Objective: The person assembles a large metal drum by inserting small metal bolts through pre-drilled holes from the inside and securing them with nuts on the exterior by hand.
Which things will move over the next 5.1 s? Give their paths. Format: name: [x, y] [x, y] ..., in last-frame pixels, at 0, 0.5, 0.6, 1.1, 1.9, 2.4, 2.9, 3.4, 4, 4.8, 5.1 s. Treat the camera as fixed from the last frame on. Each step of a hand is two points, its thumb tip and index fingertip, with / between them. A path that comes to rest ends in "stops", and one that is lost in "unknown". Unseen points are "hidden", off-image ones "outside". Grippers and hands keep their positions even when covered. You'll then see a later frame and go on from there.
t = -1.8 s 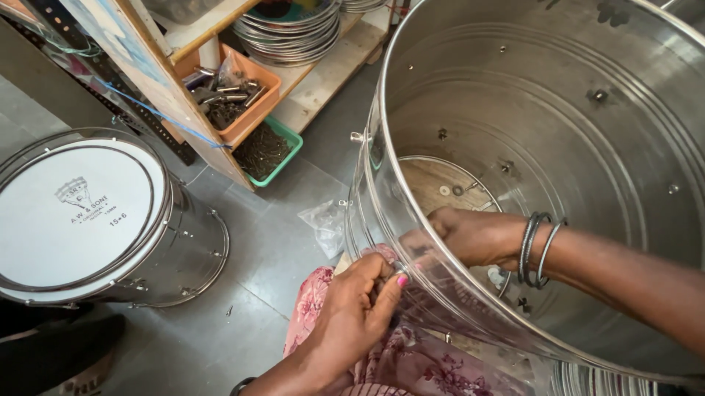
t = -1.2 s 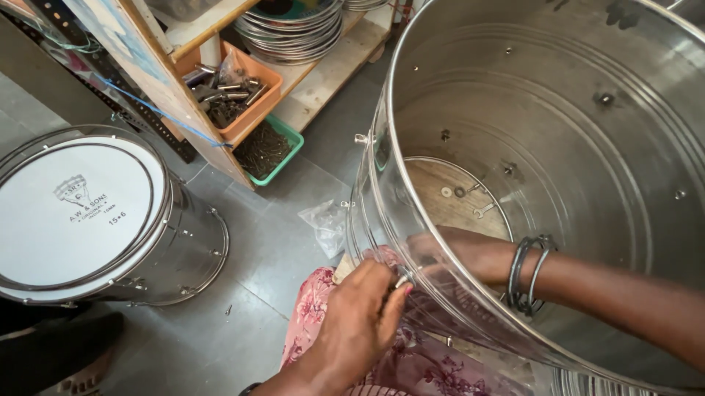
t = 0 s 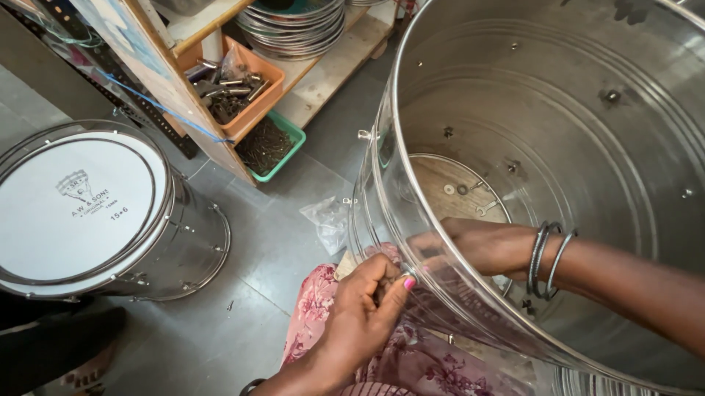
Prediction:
left hand: [409, 284]/[395, 294] [403, 276]/[401, 294] [403, 277]/[403, 294] [405, 276]/[390, 283] [408, 279]/[398, 293] [399, 273]/[406, 299] [409, 279]/[398, 290] [407, 276]/[408, 293] [403, 276]/[404, 293] [406, 276]/[409, 292] [404, 276]/[412, 293]
right hand: [417, 274]/[405, 258] [419, 267]/[440, 252] [425, 268]/[456, 258] [416, 266]/[400, 259] [417, 273]/[403, 265] [412, 262]/[410, 254] [421, 274]/[419, 274] [416, 268]/[432, 261] [414, 270]/[395, 260] [412, 261]/[413, 272] [414, 264]/[444, 260]

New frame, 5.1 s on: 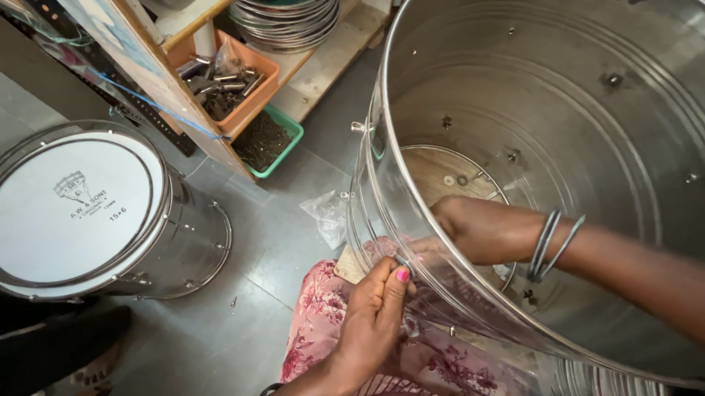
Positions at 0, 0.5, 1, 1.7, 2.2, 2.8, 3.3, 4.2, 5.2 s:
steel eye bolt: [400, 264] [397, 263] [400, 262] [390, 257] [401, 244] [405, 254] stops
left hand: [403, 272]/[412, 289] [403, 272]/[411, 289] [405, 271]/[414, 286] [372, 288]/[394, 296] [401, 252]/[414, 268] [406, 258]/[418, 285] [408, 256]/[420, 285] [408, 257]/[421, 284] [397, 253]/[422, 280]
right hand: [413, 259]/[444, 253] [415, 263]/[434, 253] [417, 264]/[454, 246] [703, 129]/[668, 92] [500, 208]/[487, 175] [443, 230]/[444, 220] [437, 235]/[437, 215] [433, 238]/[434, 237] [431, 235]/[437, 207]

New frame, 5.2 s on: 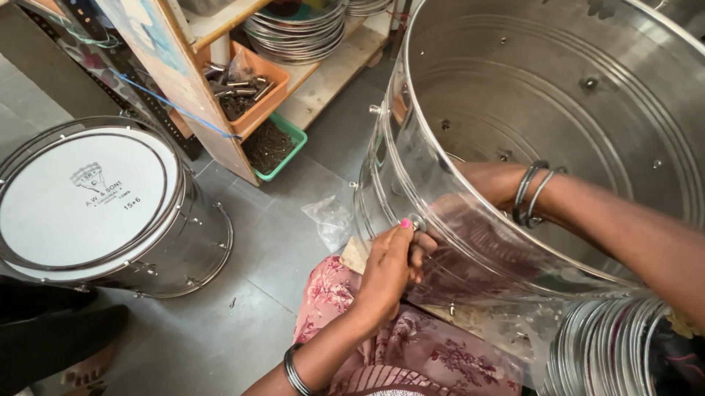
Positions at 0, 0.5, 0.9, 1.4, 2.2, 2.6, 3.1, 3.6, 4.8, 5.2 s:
steel eye bolt: hidden hidden hidden hidden hidden hidden hidden hidden [642, 343] [703, 169]
left hand: [407, 223]/[429, 247] [415, 224]/[435, 246] [418, 224]/[434, 243] [411, 230]/[427, 248] [415, 228]/[430, 252] [404, 221]/[428, 246] [333, 252]/[359, 276] [350, 251]/[369, 273] [542, 321]/[529, 293] [704, 179]/[689, 157]
right hand: [437, 213]/[441, 194] [440, 213]/[445, 216] [435, 214]/[437, 229] [434, 216]/[429, 225] [437, 215]/[430, 217] [452, 171]/[454, 149] outside [510, 337]/[505, 334] [658, 341]/[640, 311] outside

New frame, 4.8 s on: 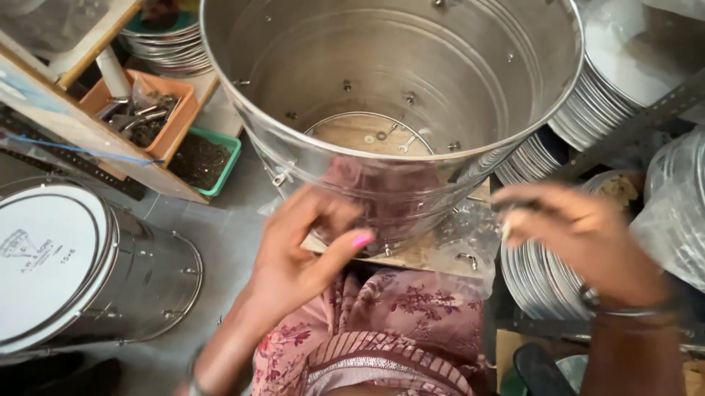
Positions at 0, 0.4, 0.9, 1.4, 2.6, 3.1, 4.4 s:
steel eye bolt: [506, 228] [431, 62] [435, 61] [419, 68] [426, 72] [430, 75] [416, 70]
small metal nut: hidden [445, 52] [446, 59] [428, 68] [445, 70] [442, 75] hidden
left hand: [369, 235]/[356, 215] [432, 71]/[420, 56] [420, 64]/[409, 69] [413, 67]/[406, 69] [411, 69]/[407, 68] [414, 71]/[410, 67] [413, 65]/[390, 64]
right hand: [515, 221]/[500, 201] [447, 56]/[451, 33] [477, 50]/[452, 47] [442, 66]/[424, 64] [461, 55]/[426, 70] [451, 51]/[423, 75] [579, 22]/[549, 38]

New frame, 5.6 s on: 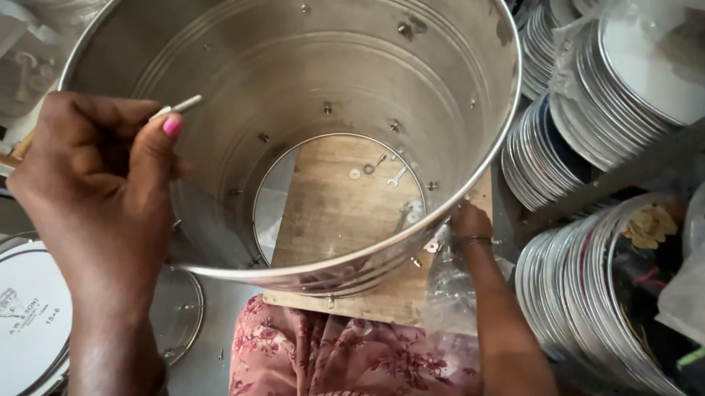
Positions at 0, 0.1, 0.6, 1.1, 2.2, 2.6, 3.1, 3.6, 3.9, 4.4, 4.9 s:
steel eye bolt: [182, 106] [182, 106] [174, 130] [179, 125] [247, 293] [264, 355] [284, 350] [287, 315] [287, 308] [286, 294] [290, 286]
flat metal washer: hidden hidden hidden hidden [457, 223] [283, 333] [303, 330] [287, 317] [288, 311] [285, 291] [291, 284]
left hand: [164, 111]/[135, 121] [164, 112]/[135, 122] [159, 132]/[134, 142] [166, 130]/[136, 143] [230, 313]/[222, 298] [260, 377]/[253, 360] [281, 370]/[276, 354] [289, 333]/[276, 326] [294, 328]/[278, 321] [291, 307]/[277, 305] [300, 301]/[280, 293]
right hand: [456, 213]/[458, 207] [455, 213]/[457, 210] [466, 214]/[471, 209] [468, 216]/[467, 203] [460, 241]/[454, 238] [291, 348]/[287, 322] [337, 308]/[328, 336] [332, 314]/[322, 317] [350, 312]/[346, 313] [351, 325]/[346, 316] [405, 298]/[396, 281]

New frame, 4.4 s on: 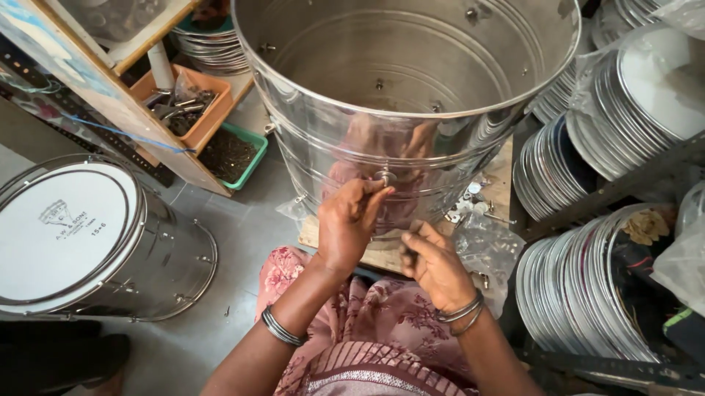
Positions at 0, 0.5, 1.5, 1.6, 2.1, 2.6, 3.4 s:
steel eye bolt: [384, 179] [386, 177] [295, 174] [292, 175] [286, 179] [286, 180] [276, 171]
left hand: [385, 191]/[375, 187] [392, 188]/[374, 183] [294, 167]/[287, 177] [286, 167]/[285, 184] [280, 173]/[293, 195] [283, 182]/[293, 203] [277, 169]/[249, 161]
right hand: [410, 236]/[405, 230] [481, 193]/[473, 182] [379, 96]/[383, 91] [363, 112]/[367, 106] [317, 103]/[317, 106] [312, 123]/[314, 130] [444, 40]/[428, 39]

